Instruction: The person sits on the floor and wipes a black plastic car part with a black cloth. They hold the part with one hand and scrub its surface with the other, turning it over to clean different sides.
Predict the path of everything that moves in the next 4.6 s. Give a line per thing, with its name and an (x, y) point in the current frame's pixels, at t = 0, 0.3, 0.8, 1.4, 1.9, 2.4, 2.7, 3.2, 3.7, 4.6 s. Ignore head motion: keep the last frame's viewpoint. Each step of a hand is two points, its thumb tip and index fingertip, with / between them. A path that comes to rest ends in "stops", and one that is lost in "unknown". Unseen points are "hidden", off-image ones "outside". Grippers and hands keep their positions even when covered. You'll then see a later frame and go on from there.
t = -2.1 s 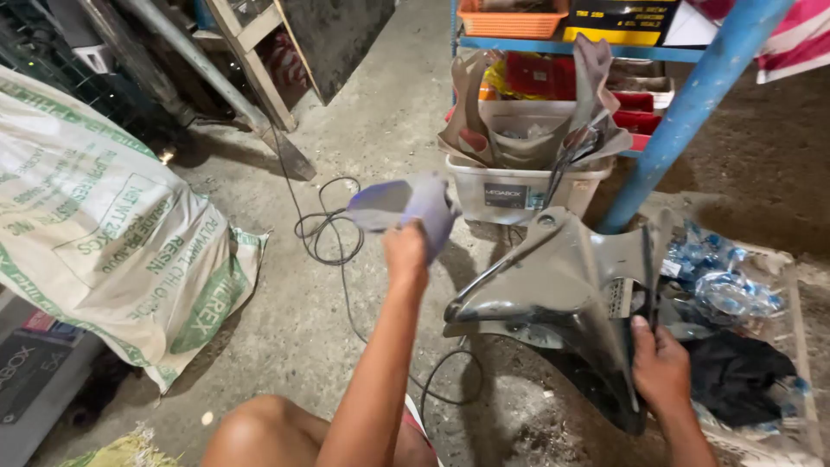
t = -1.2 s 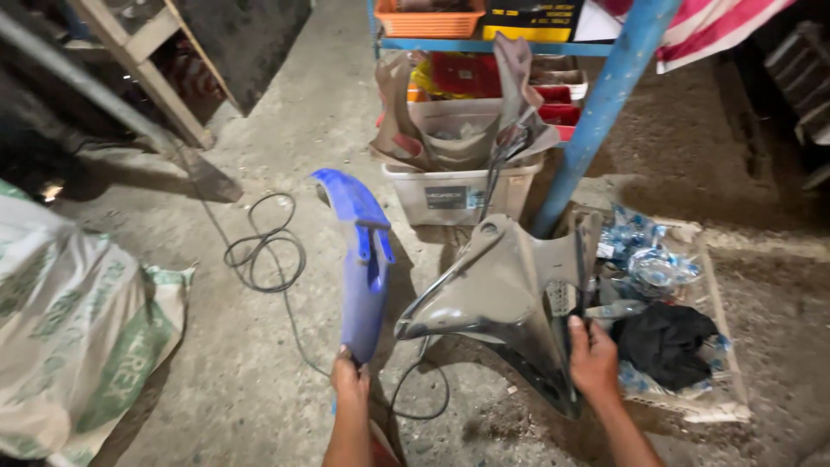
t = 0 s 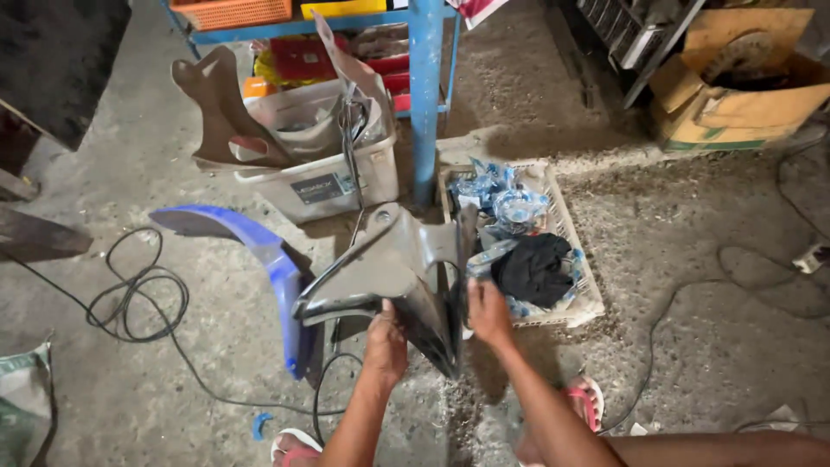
dusty black plastic fairing: (396, 275) (417, 292) (424, 310) (417, 315) (416, 327) (427, 321) (451, 273) (401, 287) (454, 284) (465, 303)
black cloth: (534, 269) (554, 265) (533, 219) (479, 276) (450, 306) (462, 290) (412, 294) (424, 290) (395, 306) (398, 298)
left hand: (386, 304)/(409, 303) (393, 310)/(400, 324) (369, 298)/(397, 294) (316, 295)/(351, 272) (339, 292)/(367, 277) (383, 285)/(410, 285) (385, 290)/(411, 281) (392, 296)/(416, 279) (370, 294)/(409, 286) (351, 289)/(400, 288)
right hand: (473, 285)/(473, 294) (522, 287)/(545, 269) (585, 207)/(574, 196) (513, 258)/(505, 249) (459, 289)/(479, 285) (444, 289)/(481, 274) (402, 314)/(425, 288) (433, 298)/(435, 270) (396, 335)/(392, 309) (394, 327)/(390, 298)

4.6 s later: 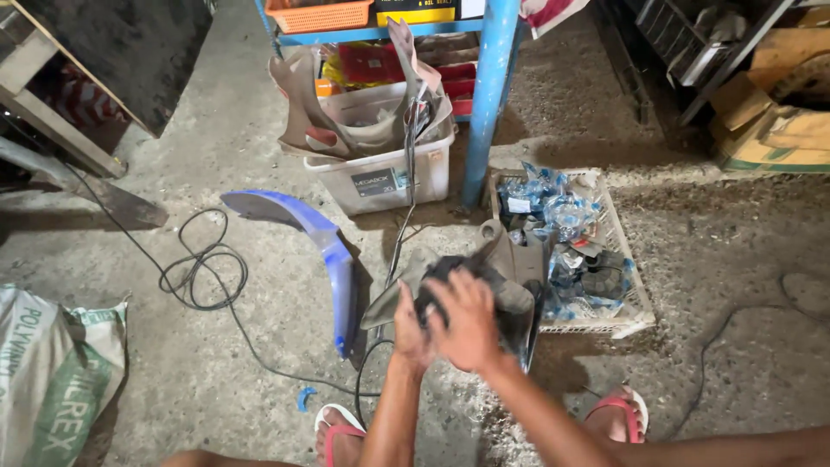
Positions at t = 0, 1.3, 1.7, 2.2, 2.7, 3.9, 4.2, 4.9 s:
dusty black plastic fairing: (501, 292) (461, 318) (462, 318) (442, 297) (475, 271) (475, 296) (484, 290) (444, 292)
black cloth: (444, 280) (482, 293) (473, 274) (485, 268) (472, 285) (452, 286) (459, 285) (486, 272)
left hand: (390, 275)/(437, 276) (401, 276)/(437, 275) (414, 272)/(440, 280) (427, 287)/(444, 287) (429, 284)/(438, 282) (388, 283)/(433, 268) (384, 287)/(422, 305) (422, 281)/(434, 283)
right hand: (432, 312)/(428, 284) (497, 266)/(484, 258) (466, 269)/(481, 249) (463, 286)/(479, 269) (465, 316)/(456, 283) (433, 331)/(426, 307) (432, 329)/(425, 310) (458, 286)/(468, 282)

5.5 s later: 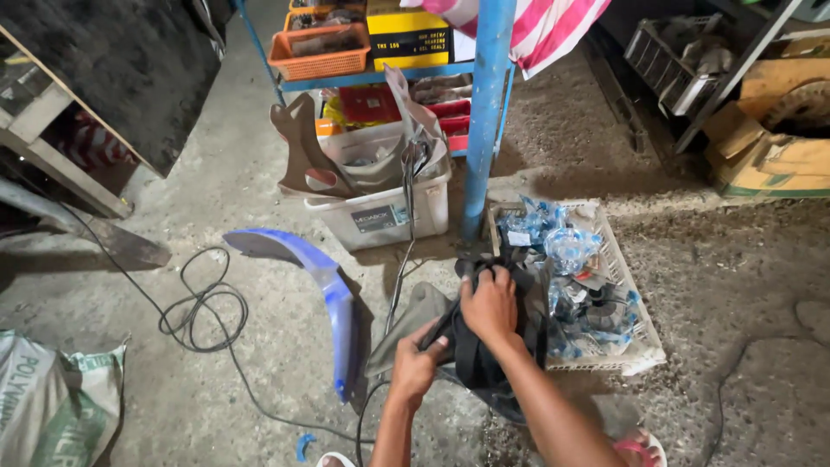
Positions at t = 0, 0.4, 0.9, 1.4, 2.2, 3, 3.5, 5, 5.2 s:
dusty black plastic fairing: (454, 344) (477, 340) stops
black cloth: (482, 324) (507, 315) (505, 321) (500, 288) (469, 284) (491, 270) (535, 256) (517, 286) (517, 276)
right hand: (466, 282)/(482, 278) (503, 275)/(505, 269) (486, 282)/(493, 277) (491, 267)/(495, 280) (469, 277)/(467, 269) (500, 287)/(500, 278) (543, 237)/(540, 241) (487, 304)/(502, 309) (497, 289)/(510, 287)

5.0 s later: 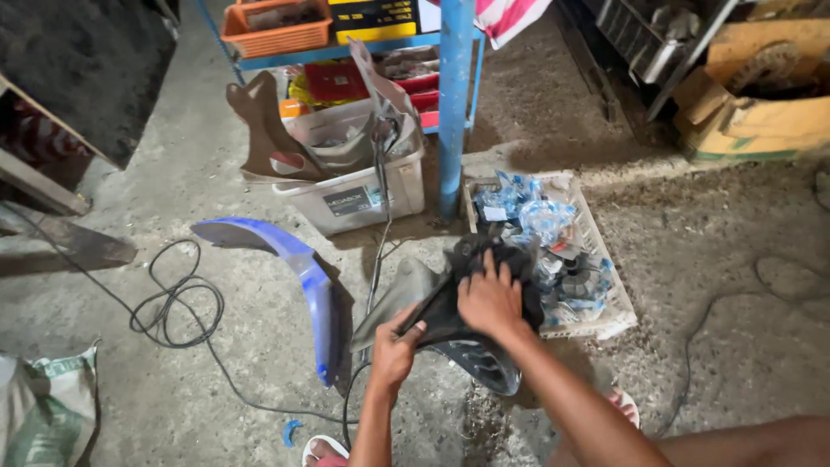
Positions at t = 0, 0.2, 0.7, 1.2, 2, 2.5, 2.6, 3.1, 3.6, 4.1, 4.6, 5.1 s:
dusty black plastic fairing: (447, 322) (453, 320) (456, 315) (465, 319) (464, 347) (461, 350) (465, 351) (457, 343) (452, 307) (461, 327) (446, 313) (446, 292)
black cloth: (493, 262) (493, 252) (505, 322) (524, 296) (472, 300) (476, 309) (463, 292) (448, 273) (492, 311) (556, 264) (455, 250) (463, 234)
left hand: (421, 329)/(425, 306) (422, 328)/(425, 306) (425, 323)/(426, 304) (461, 287)/(450, 287) (458, 325)/(462, 296) (458, 337)/(464, 308) (464, 335)/(469, 305) (445, 295)/(457, 290) (407, 275)/(441, 279) (444, 286)/(449, 282) (428, 263)/(429, 252) (392, 258)/(423, 252)
right hand: (464, 282)/(480, 286) (473, 267)/(486, 264) (493, 294)/(500, 292) (533, 258)/(530, 274) (479, 282)/(461, 248) (455, 278)/(461, 270) (459, 276)/(458, 261) (454, 288)/(443, 268) (454, 360)/(439, 350) (585, 209)/(584, 198) (477, 283)/(469, 241) (489, 268)/(496, 235)

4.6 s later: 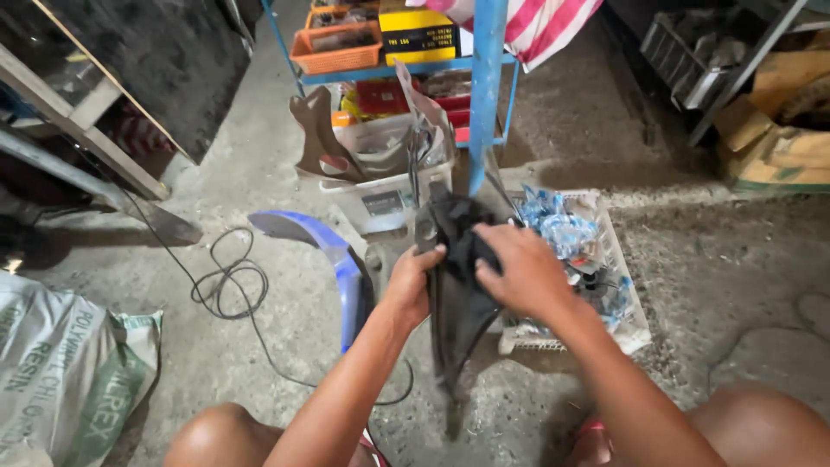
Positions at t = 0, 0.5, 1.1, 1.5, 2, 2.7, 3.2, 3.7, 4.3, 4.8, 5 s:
dusty black plastic fairing: (454, 296) (454, 274) (445, 255) (437, 259) (432, 252) (438, 239) (433, 256) (441, 262) (448, 290) (449, 288) (437, 279)
black cloth: (464, 236) (476, 225) (504, 296) (481, 297) (468, 300) (461, 317) (479, 307) (491, 213) (437, 231) (433, 236) (451, 229)
left hand: (442, 248)/(444, 239) (407, 237)/(438, 238) (428, 245)/(457, 253) (392, 242)/(429, 252) (382, 237)/(428, 247) (422, 243)/(442, 282) (397, 236)/(404, 276) (393, 235)/(404, 274) (432, 248)/(435, 288) (427, 245)/(430, 286) (404, 235)/(411, 277)
right hand: (482, 267)/(478, 229) (496, 257)/(507, 228) (500, 257)/(508, 240) (477, 268)/(477, 245) (469, 271)/(484, 243) (451, 267)/(446, 220) (494, 280)/(504, 266) (469, 258)/(477, 222) (457, 262)/(448, 227) (453, 261)/(450, 226) (467, 272)/(467, 240)

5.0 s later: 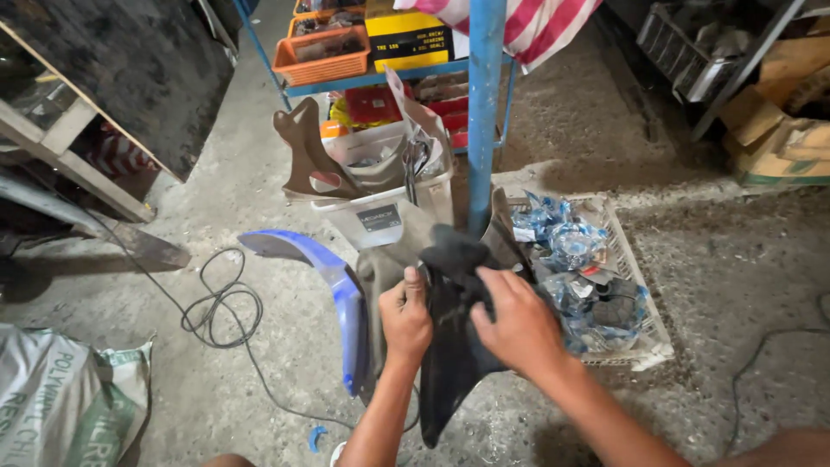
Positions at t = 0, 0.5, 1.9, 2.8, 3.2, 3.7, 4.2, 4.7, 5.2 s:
dusty black plastic fairing: (449, 318) (435, 292) (432, 288) (429, 290) (440, 280) (462, 274) (491, 284) (479, 300) (486, 303)
black cloth: (459, 259) (476, 289) (466, 327) (456, 272) (439, 273) (551, 228) (570, 235) (560, 240) (551, 246)
left hand: (410, 271)/(420, 316) (372, 266)/(385, 309) (386, 268)/(398, 313) (329, 265)/(361, 261) (341, 279)/(374, 262) (342, 275)/(371, 256) (417, 302)/(414, 269) (388, 269)/(414, 280) (378, 276)/(423, 279)
right hand: (480, 306)/(477, 271) (497, 313)/(483, 292) (471, 322)/(462, 315) (483, 305)/(460, 264) (455, 327)/(477, 273) (536, 231)/(546, 230) (569, 236)/(572, 248) (552, 235)/(555, 252) (545, 257)/(542, 261)

